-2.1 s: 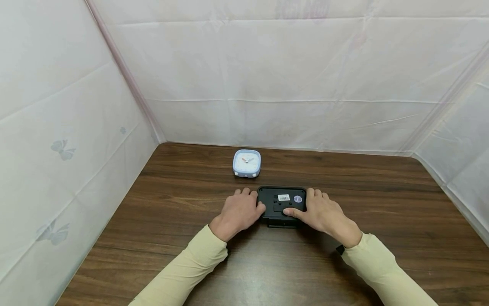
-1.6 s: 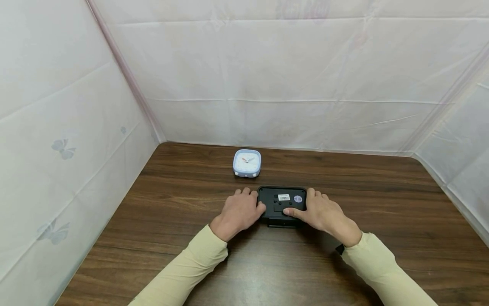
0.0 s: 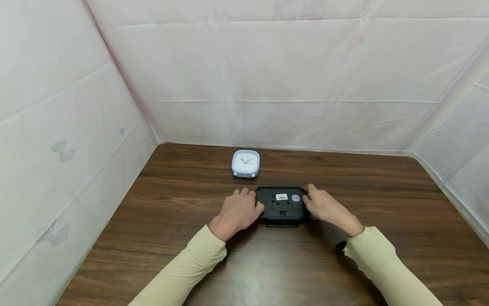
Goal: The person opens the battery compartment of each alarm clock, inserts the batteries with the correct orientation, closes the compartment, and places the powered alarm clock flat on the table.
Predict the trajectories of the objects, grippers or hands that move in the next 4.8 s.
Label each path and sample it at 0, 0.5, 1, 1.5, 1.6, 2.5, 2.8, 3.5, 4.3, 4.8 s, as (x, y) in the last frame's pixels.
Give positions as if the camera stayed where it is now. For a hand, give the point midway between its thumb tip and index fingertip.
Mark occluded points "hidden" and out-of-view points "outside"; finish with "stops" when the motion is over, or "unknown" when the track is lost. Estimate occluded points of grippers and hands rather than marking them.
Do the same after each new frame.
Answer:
black rectangular alarm clock: (280, 206) (283, 203) (282, 200) (279, 205) (280, 205) (281, 198) (283, 197) (283, 194) (285, 195) (288, 196)
left hand: (249, 202) (249, 202) (250, 198) (250, 194) (249, 193) (256, 194) (256, 193) (259, 191) (271, 199) (271, 205)
right hand: (299, 198) (300, 195) (299, 191) (297, 193) (297, 193) (292, 191) (292, 190) (285, 190) stops

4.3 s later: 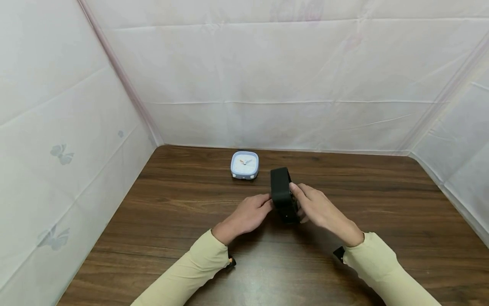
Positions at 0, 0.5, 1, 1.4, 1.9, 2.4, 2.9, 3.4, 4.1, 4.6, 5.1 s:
black rectangular alarm clock: (284, 196) (287, 196) (289, 198) (290, 198) (291, 198) (293, 199) (295, 200) (295, 200) (295, 202) (292, 204) (289, 206)
left hand: (270, 200) (270, 206) (271, 207) (268, 210) (267, 212) (269, 215) (268, 215) (267, 213) (265, 210) (261, 212) (257, 211)
right hand: (285, 191) (287, 191) (289, 188) (293, 180) (302, 175) (303, 180) (309, 186) (316, 193) (320, 199) (318, 203) (313, 210)

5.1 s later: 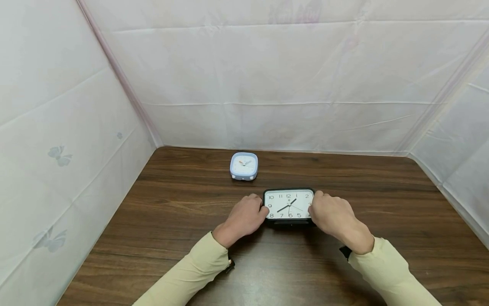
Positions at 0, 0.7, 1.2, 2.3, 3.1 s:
black rectangular alarm clock: (289, 207) (288, 208) (288, 209) (293, 197) (299, 182)
left hand: (257, 212) (255, 213) (256, 214) (262, 204) (271, 187)
right hand: (312, 210) (311, 212) (313, 215) (316, 202) (319, 183)

